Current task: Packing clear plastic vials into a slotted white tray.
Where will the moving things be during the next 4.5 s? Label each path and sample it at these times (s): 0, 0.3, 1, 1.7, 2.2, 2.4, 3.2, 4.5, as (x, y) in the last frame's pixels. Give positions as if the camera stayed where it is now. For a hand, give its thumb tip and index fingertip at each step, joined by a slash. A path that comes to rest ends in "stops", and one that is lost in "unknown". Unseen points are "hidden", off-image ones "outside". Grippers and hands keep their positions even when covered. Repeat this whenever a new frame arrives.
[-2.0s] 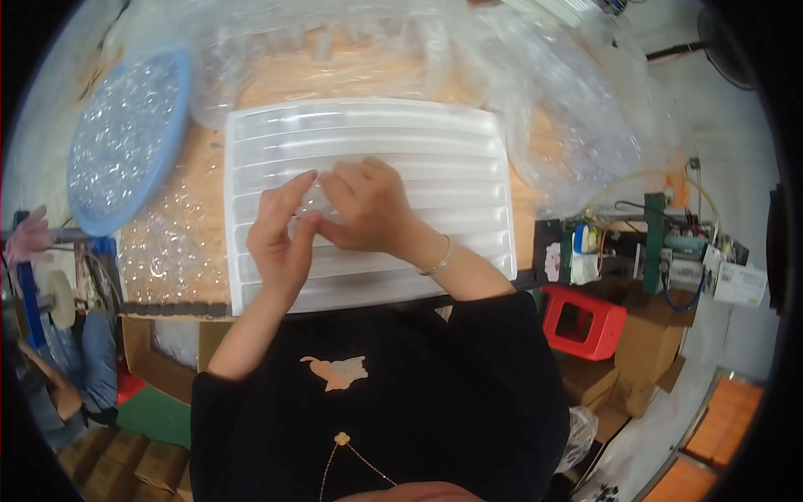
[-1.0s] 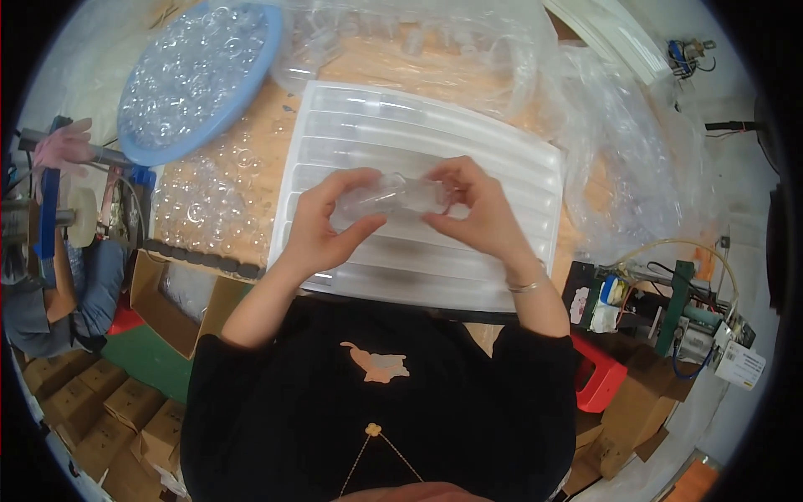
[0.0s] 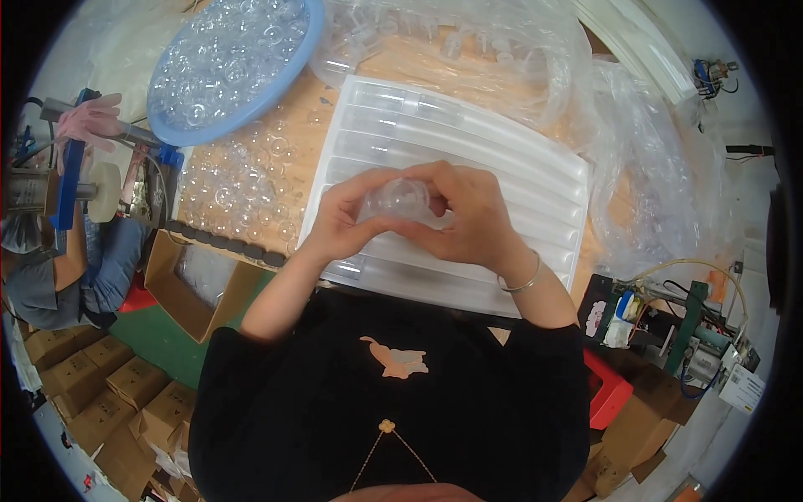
clear plastic vial: (399, 203) (383, 209) (426, 132) (422, 123) stops
clear plastic vial: hidden hidden hidden (471, 49) (425, 226) (410, 221) (372, 209) (383, 205)
left hand: (396, 226)/(403, 179) (389, 225)/(394, 177) (320, 155)/(326, 125) (346, 138)/(342, 126) (414, 234)/(417, 203) (395, 229)/(407, 203) (366, 223)/(370, 187) (399, 228)/(391, 187)
right hand: (398, 225)/(405, 179) (383, 228)/(386, 185) (436, 142)/(455, 130) (467, 55)/(485, 50) (415, 239)/(437, 227) (399, 237)/(423, 224) (639, 181)/(645, 181) (399, 218)/(399, 182)

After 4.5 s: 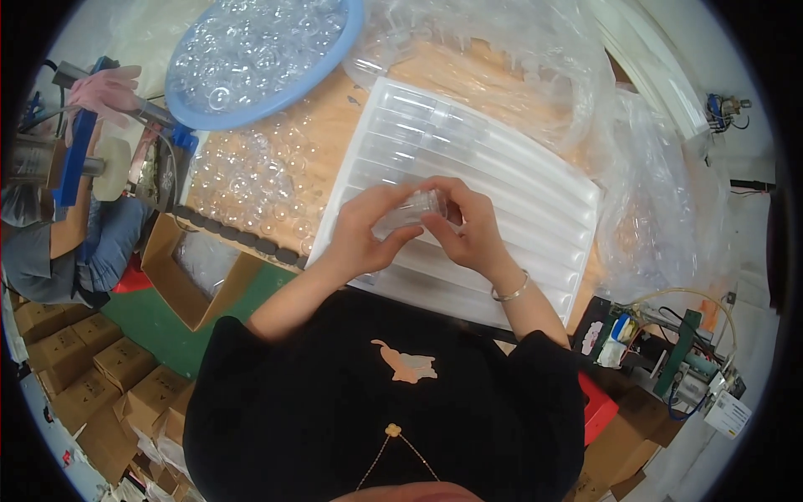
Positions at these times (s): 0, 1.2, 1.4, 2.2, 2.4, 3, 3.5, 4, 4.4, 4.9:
clear plastic vial: (409, 212) (448, 148) stops
clear plastic vial: hidden (518, 93) (445, 182) (413, 197) (431, 198) (410, 223) (433, 226) (436, 169) stops
clear plastic vial: hidden hidden hidden hidden hidden hidden hidden hidden (508, 70) (456, 189)
clear plastic vial insert: hidden hidden hidden hidden (626, 234) (453, 226) hidden hidden hidden hidden
left hand: (420, 235)/(417, 195) (298, 158)/(290, 137) (388, 162)/(385, 134) (424, 220)/(426, 165) (433, 223)/(436, 166) (426, 242)/(438, 214) (432, 248)/(440, 207) (320, 167)/(305, 145) (331, 166)/(331, 155) (385, 193)/(382, 163)
right hand: (422, 226)/(426, 190) (504, 91)/(521, 81) (443, 209)/(449, 169) (622, 214)/(629, 219) (619, 235)/(625, 244) (452, 237)/(436, 226) (442, 249)/(449, 212) (455, 199)/(456, 174) (502, 66)/(515, 68) (446, 214)/(462, 183)

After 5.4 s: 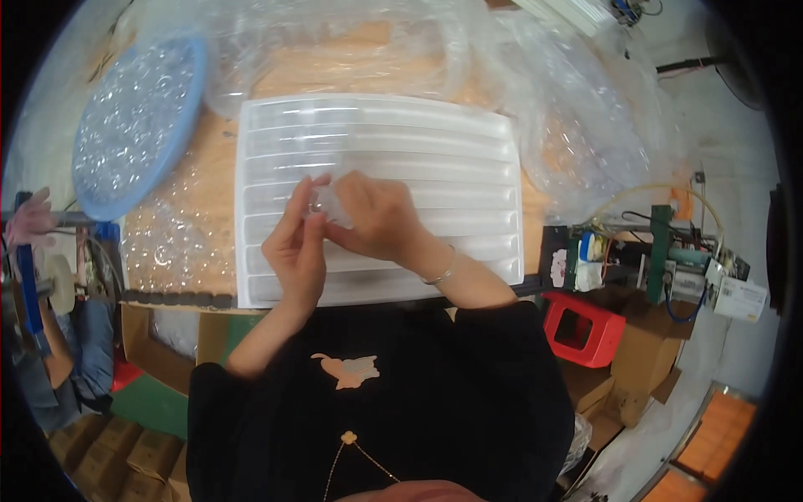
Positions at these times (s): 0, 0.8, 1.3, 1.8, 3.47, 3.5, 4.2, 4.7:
clear plastic vial: (325, 205) (332, 222) (333, 216) (322, 248) (325, 195) stops
clear plastic vial: hidden hidden hidden hidden (296, 95) (314, 110) (340, 174) (279, 208)
clear plastic vial insert: hidden (560, 134) (374, 197) (340, 242) hidden hidden hidden hidden
left hand: (323, 215)/(317, 179) (338, 252)/(311, 180) (333, 239)/(332, 194) (323, 261)/(329, 221) (225, 185)/(222, 178) (224, 184)/(220, 176) (308, 188)/(301, 159) (295, 217)/(264, 172)
right hand: (320, 223)/(339, 194) (554, 146)/(558, 131) (394, 217)/(379, 182) (348, 253)/(329, 242) (282, 119)/(291, 85) (296, 138)/(304, 102) (328, 199)/(330, 159) (511, 115)/(514, 111)

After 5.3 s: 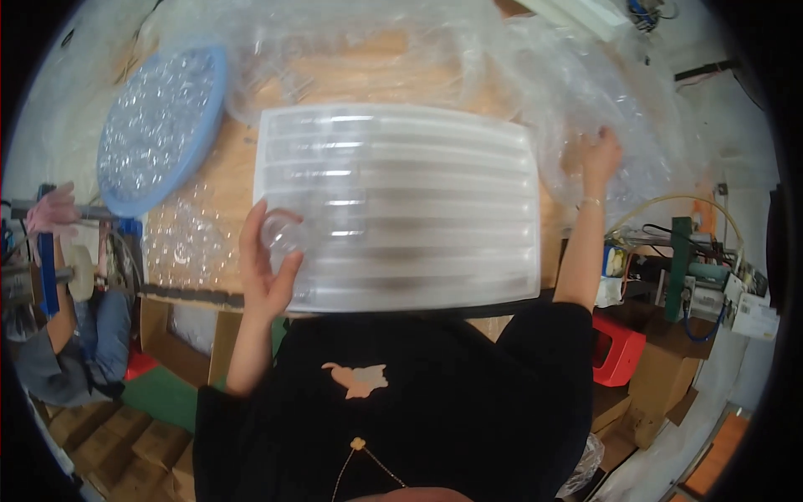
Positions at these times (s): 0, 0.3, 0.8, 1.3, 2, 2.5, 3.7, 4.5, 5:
clear plastic vial: (284, 236) (350, 261) (351, 317) (356, 269) (328, 256) stops
clear plastic vial: hidden hidden hidden hidden hidden (304, 84) (361, 235) (314, 226) (342, 260)
clear plastic vial insert: (592, 136) (419, 239) (385, 310) hidden hidden hidden hidden hidden hidden
clear plastic vial insert: hidden hidden hidden hidden hidden hidden hidden (493, 160) (357, 253)
left hand: (302, 257)/(267, 202) (362, 282)/(362, 238) (368, 329)/(376, 295) (361, 277)/(367, 247) (240, 169)/(229, 154) (236, 174)/(237, 162) (355, 248)/(347, 200) (329, 248)/(326, 207) (358, 282)/(358, 252)
right hand: (587, 136)/(604, 130) (414, 262)/(426, 228) (379, 332)/(376, 294) (404, 235)/(409, 220) (375, 171)/(378, 154) (322, 98)/(318, 77) (358, 249)/(363, 220) (485, 173)/(488, 139) (368, 275)/(353, 236)

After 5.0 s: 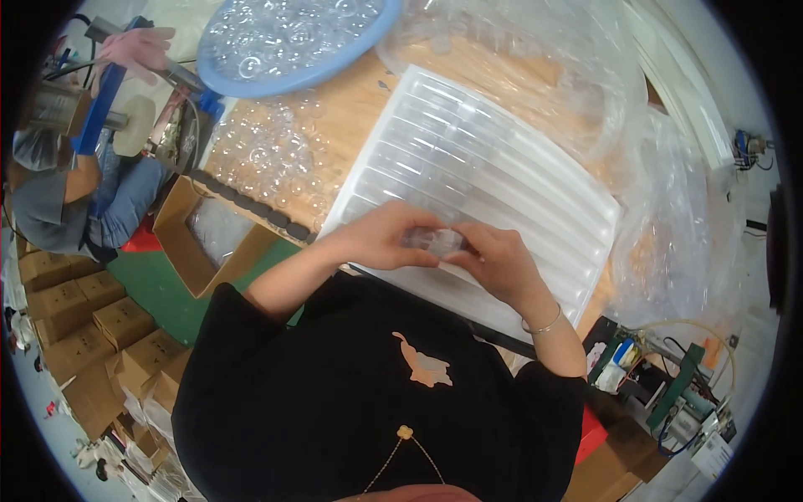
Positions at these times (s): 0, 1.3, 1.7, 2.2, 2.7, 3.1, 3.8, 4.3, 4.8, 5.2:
clear plastic vial: (429, 241) hidden (520, 136) (520, 136) (520, 136) (520, 136) (520, 136) (520, 136) (516, 134) (530, 135)
clear plastic vial: hidden (433, 44) (443, 147) (455, 181) (413, 175) (420, 184) (435, 238) (502, 149) stops
clear plastic vial insert: hidden hidden hidden hidden hidden (654, 229) (472, 243) hidden hidden hidden
left hand: (437, 268)/(446, 241) (344, 123)/(347, 116) (372, 125)/(374, 101) (479, 206)/(487, 161) (426, 203)/(432, 147) (428, 210)/(437, 164) (449, 253)/(470, 218) (454, 188)/(462, 142) (280, 295)/(440, 225) (263, 470)/outside
right hand: (447, 266)/(452, 224) (437, 54)/(453, 49) (441, 161)/(455, 129) (467, 209)/(495, 177) (635, 243)/(638, 239) (646, 227)/(659, 221) (458, 253)/(475, 219) (520, 162)/(533, 164) (515, 147)/(531, 131) (558, 139)/(547, 143)

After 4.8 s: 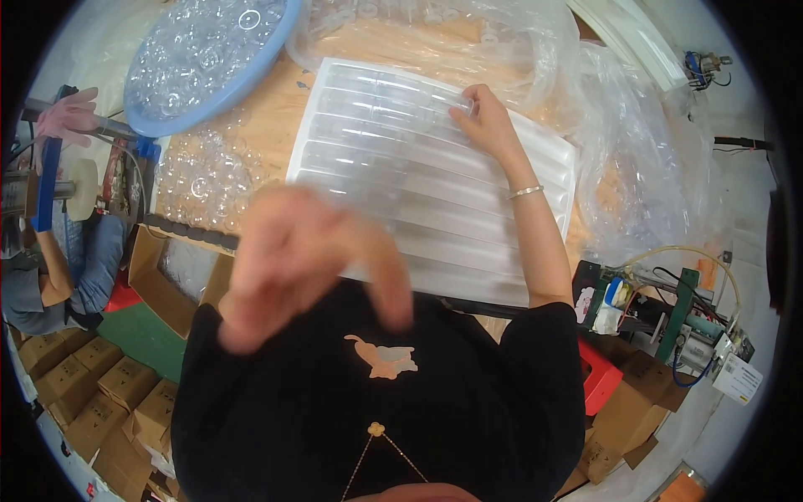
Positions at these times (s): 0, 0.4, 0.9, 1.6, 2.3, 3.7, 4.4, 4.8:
clear plastic vial: (452, 102) (462, 99) (417, 132) (405, 149) (449, 102) stops
clear plastic vial: hidden hidden hidden hidden (493, 28) (432, 176) (386, 171) (399, 184)
clear plastic vial insert: hidden hidden hidden hidden hidden hidden (627, 203) (450, 180)
left hand: (203, 323)/(326, 218) (191, 486)/outside (408, 154)/(412, 112) (389, 167)/(391, 131) (329, 146)/(325, 108) (416, 178)/(425, 147) (391, 197)/(395, 140) (414, 204)/(417, 165)
right hand: (454, 115)/(468, 95) (493, 96)/(483, 103) (416, 130)/(424, 120) (417, 165)/(411, 138) (484, 29)/(497, 27) (426, 195)/(454, 161) (617, 201)/(622, 206) (448, 201)/(459, 169)

